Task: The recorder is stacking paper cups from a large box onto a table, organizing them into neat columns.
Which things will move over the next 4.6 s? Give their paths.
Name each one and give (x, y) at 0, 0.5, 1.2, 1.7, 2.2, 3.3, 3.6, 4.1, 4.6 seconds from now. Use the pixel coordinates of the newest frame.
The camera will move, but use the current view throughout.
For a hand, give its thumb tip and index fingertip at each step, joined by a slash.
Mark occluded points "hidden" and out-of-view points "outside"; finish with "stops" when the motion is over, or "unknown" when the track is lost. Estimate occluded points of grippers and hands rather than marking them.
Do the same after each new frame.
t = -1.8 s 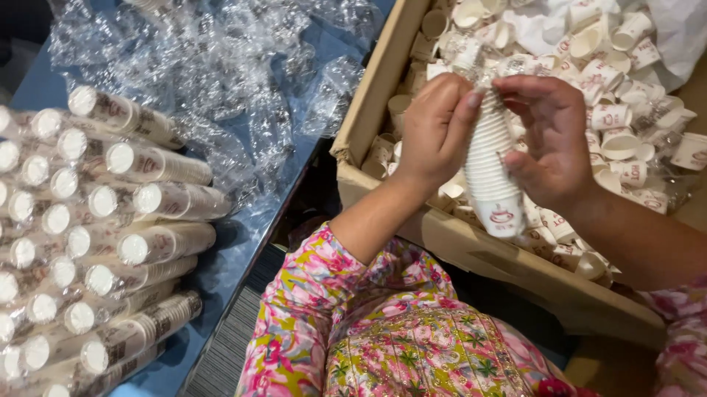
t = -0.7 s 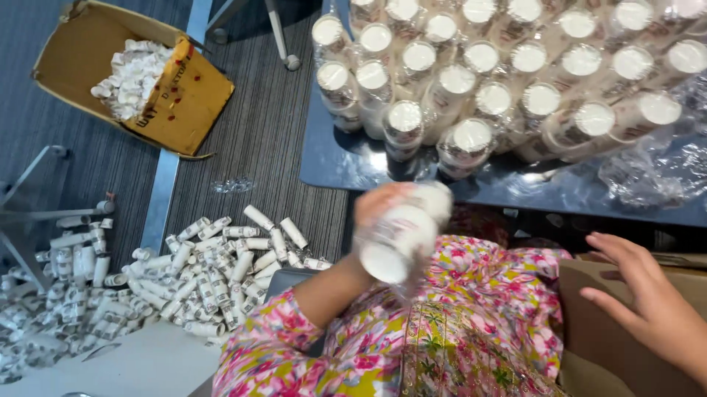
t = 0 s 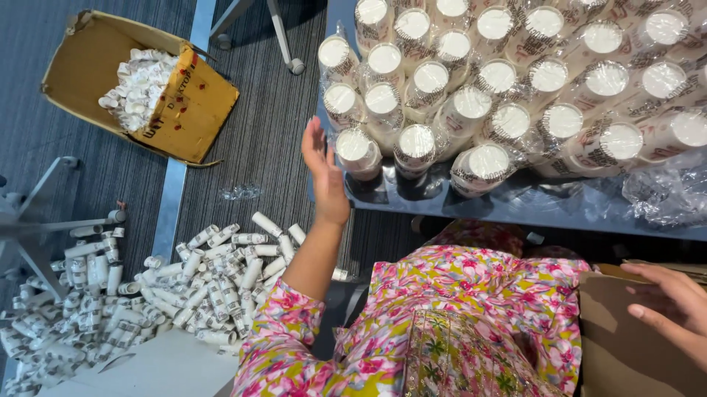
plastic-wrapped stack of paper cups: (358, 154) (350, 144) (352, 141) (357, 132) (551, 146) hidden hidden hidden hidden
left hand: (338, 168)/(310, 125) (314, 138)/(320, 94) (314, 144)/(317, 95) (316, 142)/(307, 100) outside outside outside outside outside
right hand: (633, 307)/(629, 268) (620, 304)/(616, 268) (624, 304)/(615, 265) (654, 314)/(647, 272) outside outside outside outside outside

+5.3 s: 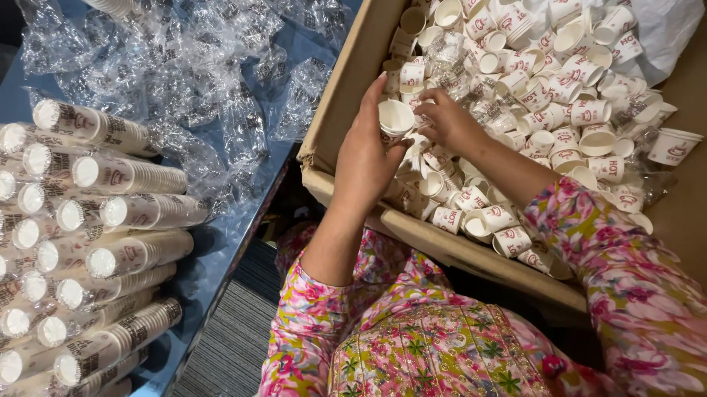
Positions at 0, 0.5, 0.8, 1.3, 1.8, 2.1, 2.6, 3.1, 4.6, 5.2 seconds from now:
stack of nested paper cups: (395, 121) (400, 131) (391, 125) (397, 131) (359, 104) (373, 108) (384, 116) (389, 113) (391, 115) (392, 123)
white printed paper cup: hidden hidden hidden hidden hidden hidden hidden hidden (422, 132) (440, 115)
left hand: (403, 146)/(379, 75) (415, 147)/(388, 79) (416, 135)/(393, 91) (416, 143)/(384, 87) (378, 119)/(342, 66) (390, 117)/(366, 83) (404, 132)/(364, 77) (403, 134)/(390, 91) (406, 132)/(392, 90) (404, 143)/(379, 80)
right hand: (420, 132)/(416, 114) (427, 113)/(425, 101) (429, 90)/(421, 78) (451, 98)/(442, 53) (385, 159)/(373, 136) (394, 149)/(381, 139) (451, 86)/(451, 67) (424, 93)/(418, 78) (429, 129)/(432, 120) (453, 102)/(439, 92)

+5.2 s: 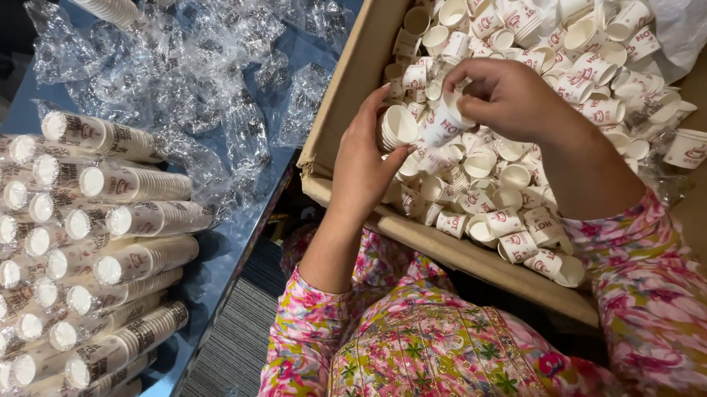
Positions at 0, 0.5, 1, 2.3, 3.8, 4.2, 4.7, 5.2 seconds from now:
stack of nested paper cups: (397, 129) (411, 131) (400, 131) (396, 118) (410, 118) (404, 119) (415, 129) (421, 121)
white printed paper cup: hidden hidden hidden hidden hidden (436, 146) (444, 120) hidden
left hand: (410, 148)/(384, 86) (418, 152)/(410, 109) (413, 145)/(373, 85) (406, 137)/(388, 88) (417, 145)/(403, 86) (413, 145)/(398, 89) (416, 156)/(409, 88) (427, 148)/(416, 90)
right hand: (460, 106)/(445, 96) (427, 114)/(440, 115) (453, 97)/(449, 88) (443, 120)/(437, 103) (432, 111)/(429, 105) (442, 133)/(442, 130) (456, 98)/(447, 88) (439, 88)/(426, 81)

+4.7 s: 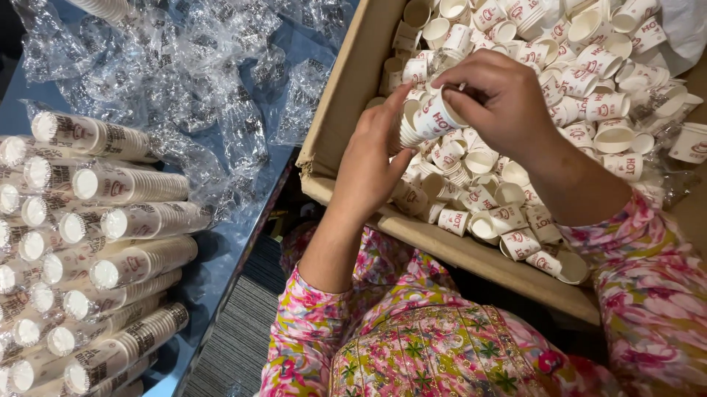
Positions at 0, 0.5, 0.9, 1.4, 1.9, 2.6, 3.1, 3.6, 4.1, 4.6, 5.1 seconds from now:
stack of nested paper cups: (410, 125) (416, 116) (410, 115) (409, 126) (399, 117) (418, 144) (405, 143) (399, 135) (391, 133) stops
white printed paper cup: hidden hidden (434, 127) (419, 92) hidden hidden hidden hidden hidden hidden hidden
left hand: (412, 152)/(402, 83) (422, 143)/(410, 85) (417, 138)/(402, 82) (413, 146)/(393, 86) (407, 139)/(387, 81) (437, 171)/(408, 95) (433, 152)/(407, 117) (426, 141)/(397, 118) (414, 136)/(387, 115) (406, 124)/(385, 114) (407, 124)/(382, 111)
right hand: (451, 92)/(441, 82) (434, 82)/(421, 75) (425, 134)/(435, 110) (429, 109)/(423, 52) (405, 158)/(402, 140) (458, 127)/(421, 96) (404, 129)/(396, 105) (435, 135)/(431, 126) (426, 139)/(416, 131) (424, 183)/(402, 172) (427, 126)/(421, 101)

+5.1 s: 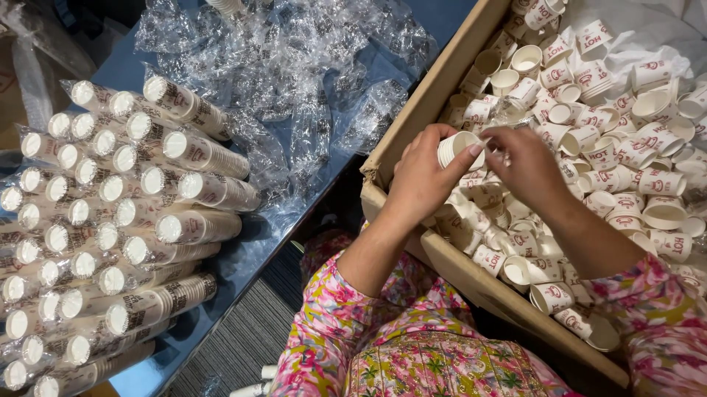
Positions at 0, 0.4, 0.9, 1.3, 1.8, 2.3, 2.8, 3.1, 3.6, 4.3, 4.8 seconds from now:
stack of nested paper cups: (458, 152) (463, 150) (463, 152) (461, 150) (461, 152) (469, 162) (469, 159) stops
white printed paper cup: hidden hidden hidden hidden (480, 198) (507, 150) hidden hidden hidden hidden hidden
left hand: (478, 152)/(453, 136) (479, 153)/(459, 136) (472, 150)/(456, 138) (475, 152)/(456, 136) (477, 154)/(455, 137) (493, 178)/(467, 147) (490, 171)/(461, 146) (483, 161)/(457, 139) (486, 161)/(457, 139) (478, 165)/(463, 143) (483, 172)/(461, 148)
right hand: (486, 159)/(486, 136) (498, 156)/(496, 148) (466, 200)/(461, 178) (451, 221)/(451, 212) (479, 189)/(476, 188) (535, 137)/(532, 126) (502, 132)/(494, 120) (445, 213)/(440, 200) (436, 216)/(429, 199) (514, 164)/(473, 132) (492, 154)/(472, 112)

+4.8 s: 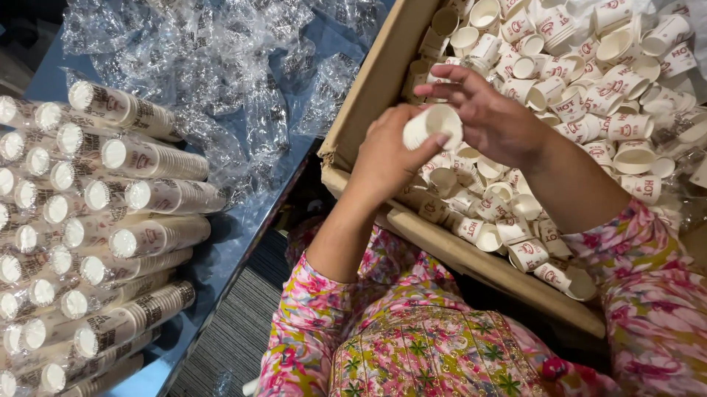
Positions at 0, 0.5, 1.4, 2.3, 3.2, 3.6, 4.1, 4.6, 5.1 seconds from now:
stack of nested paper cups: (431, 129) (412, 110) (408, 108) (431, 122) (413, 104) (429, 109) (437, 113) (459, 106) (488, 76)
left hand: (448, 143)/(425, 120) (426, 120)/(408, 96) (410, 109)/(403, 97) (446, 140)/(417, 111) (399, 104)/(414, 95) (434, 121)/(425, 106) (429, 121)/(416, 101) (391, 98)/(384, 87) (268, 170)/(249, 157)
right hand: (456, 123)/(432, 80) (442, 119)/(436, 108) (417, 171)/(408, 151) (462, 131)/(473, 108) (424, 151)/(425, 141) (469, 109)/(464, 104) (424, 165)/(466, 89) (433, 147)/(514, 85) (447, 137)/(542, 71)

